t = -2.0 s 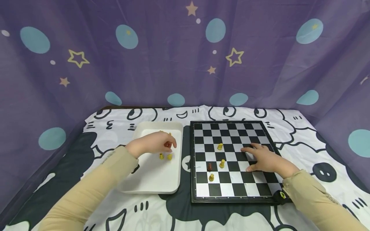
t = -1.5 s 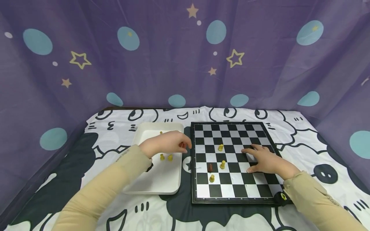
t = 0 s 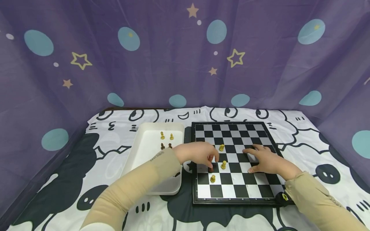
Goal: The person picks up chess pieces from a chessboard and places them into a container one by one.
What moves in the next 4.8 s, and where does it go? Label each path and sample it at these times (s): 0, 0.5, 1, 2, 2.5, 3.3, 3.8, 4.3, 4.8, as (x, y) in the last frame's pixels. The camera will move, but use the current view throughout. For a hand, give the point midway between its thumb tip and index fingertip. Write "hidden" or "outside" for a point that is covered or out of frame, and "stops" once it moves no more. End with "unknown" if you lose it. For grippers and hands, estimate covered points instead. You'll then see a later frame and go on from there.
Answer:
dark brown chess piece: (211, 169) (211, 169) (211, 169) (212, 167) (211, 164) (205, 158) (197, 154) (188, 149) (175, 142)
left hand: (210, 165) (210, 169) (208, 170) (211, 168) (209, 165) (202, 158) (194, 154) (184, 150) (171, 142)

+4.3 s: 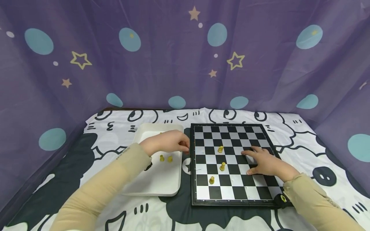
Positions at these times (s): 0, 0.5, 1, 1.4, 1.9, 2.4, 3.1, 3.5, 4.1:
dark brown chess piece: (187, 150) (174, 143) (163, 138) (160, 138) (157, 137) stops
left hand: (184, 151) (171, 143) (160, 139) (156, 137) (154, 137) (152, 138) stops

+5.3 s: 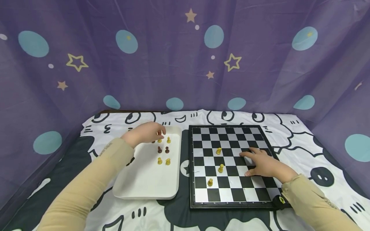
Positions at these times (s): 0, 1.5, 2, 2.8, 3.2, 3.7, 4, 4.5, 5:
left hand: (160, 137) (182, 151) (196, 161) (211, 181) (211, 185) (209, 181) stops

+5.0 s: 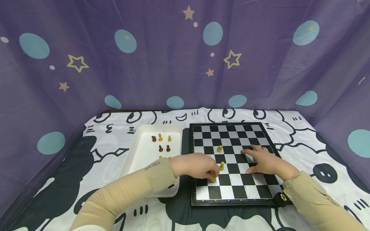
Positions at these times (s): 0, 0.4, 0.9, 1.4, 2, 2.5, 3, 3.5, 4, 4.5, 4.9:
yellow chess pawn: (213, 178) (212, 173) (209, 159) (202, 156) (190, 153) (178, 150) (165, 145) (155, 143) (154, 147) stops
left hand: (209, 178) (209, 172) (206, 159) (198, 156) (187, 153) (175, 149) (161, 144) (153, 142) (151, 146) (152, 148) (151, 149)

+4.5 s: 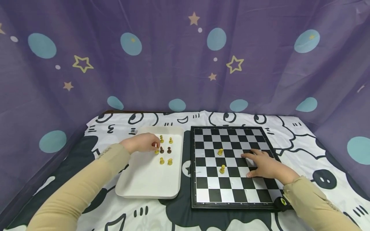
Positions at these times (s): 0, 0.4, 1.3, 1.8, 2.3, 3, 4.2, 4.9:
left hand: (153, 150) (153, 150) (150, 149) (151, 146) (159, 143) (178, 142) (205, 146) (214, 145)

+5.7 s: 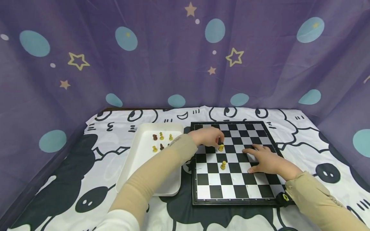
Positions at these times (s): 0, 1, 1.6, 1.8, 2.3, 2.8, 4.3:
yellow chess piece: (221, 148) (222, 147) (222, 147) (222, 147) (221, 146) (218, 147) (207, 149)
left hand: (217, 146) (218, 147) (218, 147) (218, 146) (217, 145) (214, 145) (204, 148)

